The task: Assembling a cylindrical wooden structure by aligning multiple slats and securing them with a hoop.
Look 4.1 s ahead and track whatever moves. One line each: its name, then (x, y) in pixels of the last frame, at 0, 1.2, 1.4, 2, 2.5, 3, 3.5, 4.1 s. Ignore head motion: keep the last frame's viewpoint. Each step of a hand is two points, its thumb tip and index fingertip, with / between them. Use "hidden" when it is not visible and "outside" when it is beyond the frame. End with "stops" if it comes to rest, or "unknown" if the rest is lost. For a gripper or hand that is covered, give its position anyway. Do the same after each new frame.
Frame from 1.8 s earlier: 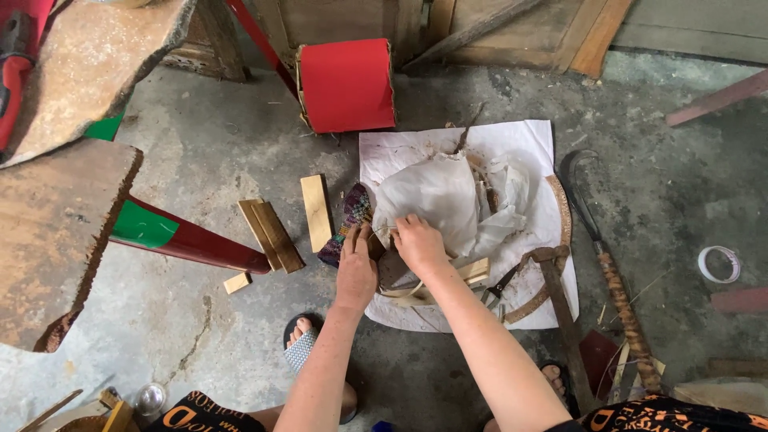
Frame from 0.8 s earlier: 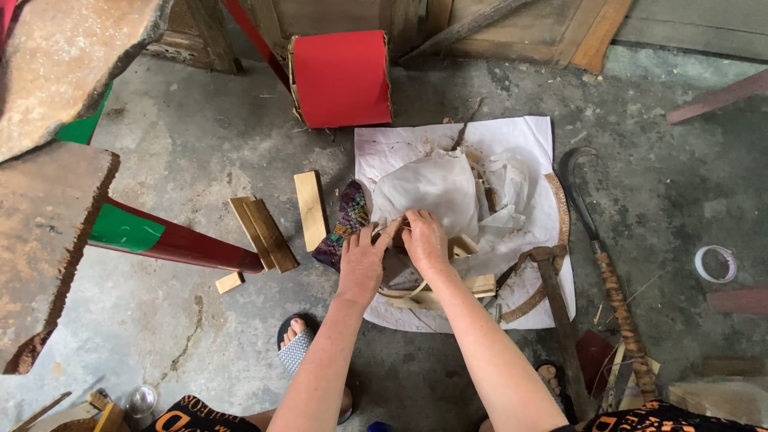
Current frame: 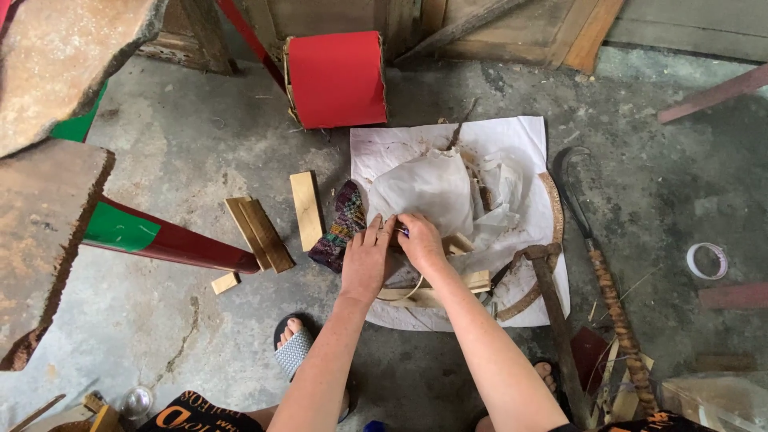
left hand: (380, 248)/(392, 217) (346, 248)/(357, 236) (348, 247)/(359, 237) (351, 253)/(360, 226) (356, 245)/(364, 225) (350, 252)/(362, 236) (367, 244)/(373, 222) (373, 240)/(393, 219)
right hand: (398, 233)/(397, 224) (395, 231)/(393, 223) (396, 231)/(391, 222) (407, 236)/(389, 220) (400, 230)/(386, 220) (407, 235)/(390, 211) (408, 236)/(394, 206) (417, 212)/(420, 192)

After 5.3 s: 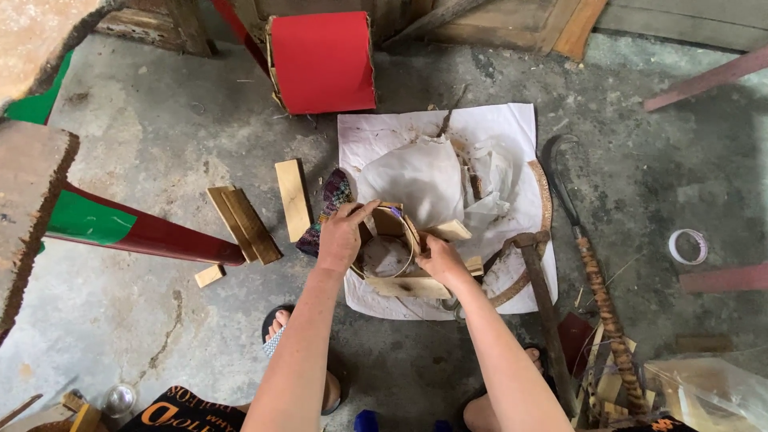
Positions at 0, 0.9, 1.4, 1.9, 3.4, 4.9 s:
pale wooden slat: (409, 287) (409, 293) (379, 294) (359, 287) (361, 283) (367, 284)
right hand: (412, 262)/(418, 248) (442, 322)/(453, 311) (410, 307)/(409, 302) (393, 293)/(374, 278) (388, 288)/(377, 278) (390, 290)/(382, 273)

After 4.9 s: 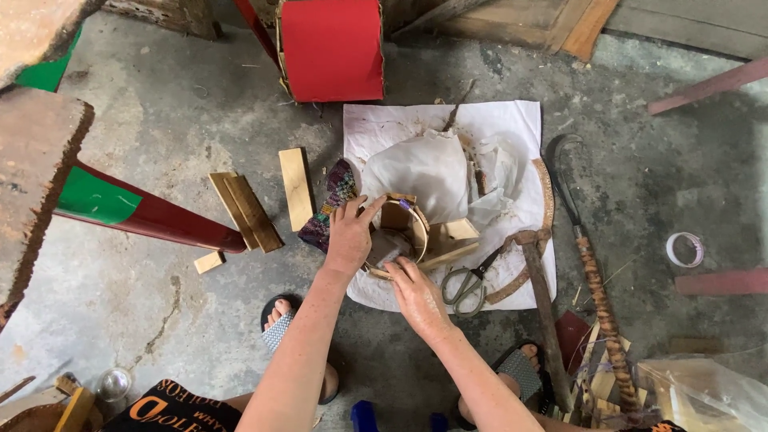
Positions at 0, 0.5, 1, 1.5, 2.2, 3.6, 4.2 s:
pale wooden slat: (450, 253) (450, 253) (450, 253) (450, 253) (443, 272) (404, 285) (412, 281)
left hand: (364, 220)/(383, 198) (403, 248)/(408, 233) (405, 270)/(403, 249) (411, 270)/(411, 255) (401, 266)/(405, 251) (386, 269)/(398, 263) (391, 278)/(396, 268)
right hand: (395, 282)/(387, 265) (397, 285)/(395, 259) (407, 287)/(402, 242) (484, 257)/(495, 236) (471, 271)/(473, 259) (419, 283)/(410, 280) (427, 277)/(420, 271)

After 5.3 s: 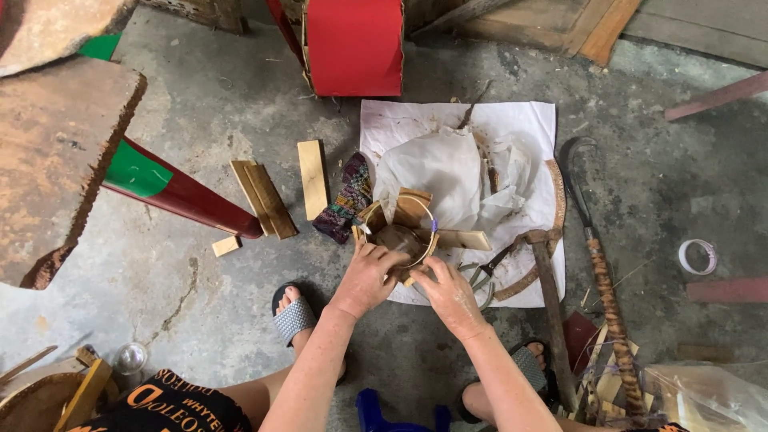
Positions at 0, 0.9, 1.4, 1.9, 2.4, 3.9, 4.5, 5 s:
left hand: (396, 275)/(405, 260) (401, 276)/(401, 267) (411, 284)/(402, 268) (408, 279)/(402, 269) stops
right hand: (427, 277)/(417, 274) (422, 277)/(417, 268) (419, 277)/(421, 265) (444, 268)/(433, 234) (430, 274)/(420, 255) (420, 274)/(417, 264) (443, 260)/(443, 241) (490, 220)/(506, 214)

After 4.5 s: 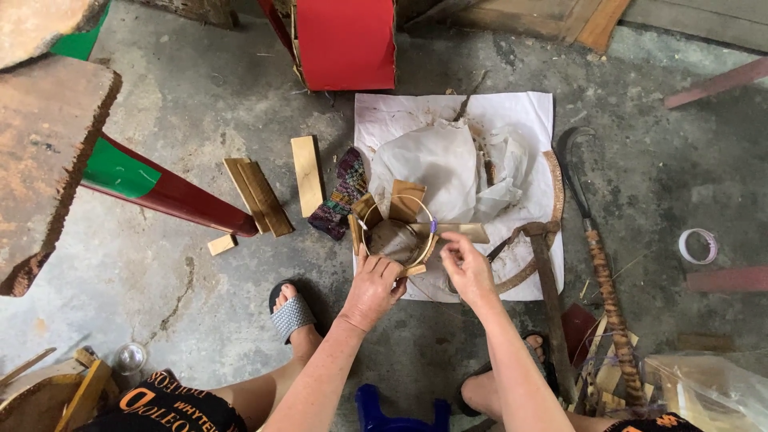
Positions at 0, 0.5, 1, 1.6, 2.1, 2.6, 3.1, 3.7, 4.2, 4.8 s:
wooden slat cylinder with bamboo hoop: (392, 229) (389, 231) (391, 232) (393, 235) (395, 234) (395, 236) (417, 206) (481, 97) (472, 102) (461, 112)
pale wooden slat: (413, 271) (408, 269) (412, 269) (413, 271) (413, 273) (414, 272) (434, 255) hidden hidden hidden
pale wooden slat with a knot: (462, 233) (457, 235) (409, 208) (410, 209) (412, 210) (408, 209) (439, 174) hidden hidden hidden
left hand: (402, 279)/(398, 274) (399, 275)/(396, 269) (402, 277)/(400, 271) (405, 278)/(401, 270) (401, 281)/(401, 272) (401, 281)/(398, 278) (419, 264)/(412, 258) (462, 156)/(457, 154) (456, 160)/(456, 157) (452, 169)/(449, 168)
right hand: (439, 256)/(439, 238) (486, 216)/(502, 209) (388, 233)/(416, 186) (417, 239)/(443, 203) (439, 205)/(441, 184) (415, 220)/(416, 202) (453, 182)/(445, 164) (532, 98)/(537, 72) (513, 118)/(522, 93) (501, 145)/(508, 123)

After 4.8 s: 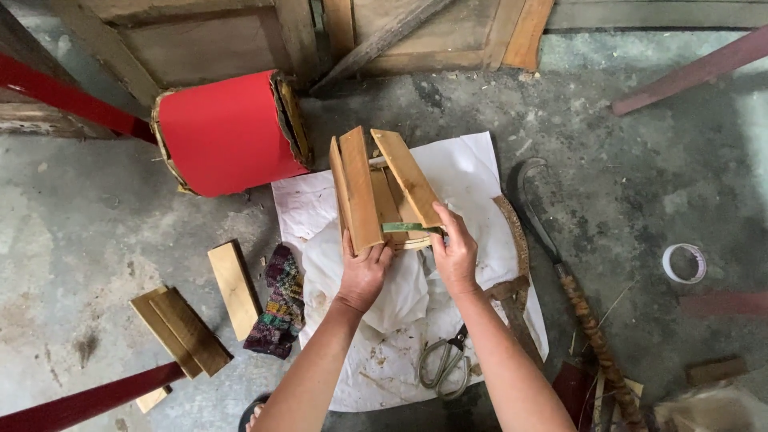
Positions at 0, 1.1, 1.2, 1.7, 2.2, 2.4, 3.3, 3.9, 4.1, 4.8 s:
wooden slat cylinder with bamboo hoop: (384, 192) (379, 192) (379, 190) (383, 187) (388, 185) (388, 184) (394, 173) stops
rusty hammer with wooden handle: (526, 340) (526, 340) (526, 340) (522, 336) (499, 334) (441, 309) (424, 285) (423, 281) (424, 279) (435, 289)
right hand: (435, 225)/(435, 204) (421, 245)/(431, 204) (431, 242)/(440, 217) (504, 333)/(526, 311) (483, 329)/(487, 327) (426, 305)/(435, 279) (419, 283)/(431, 256) (418, 283)/(434, 258) (419, 281)/(433, 256) (429, 287)/(442, 264)

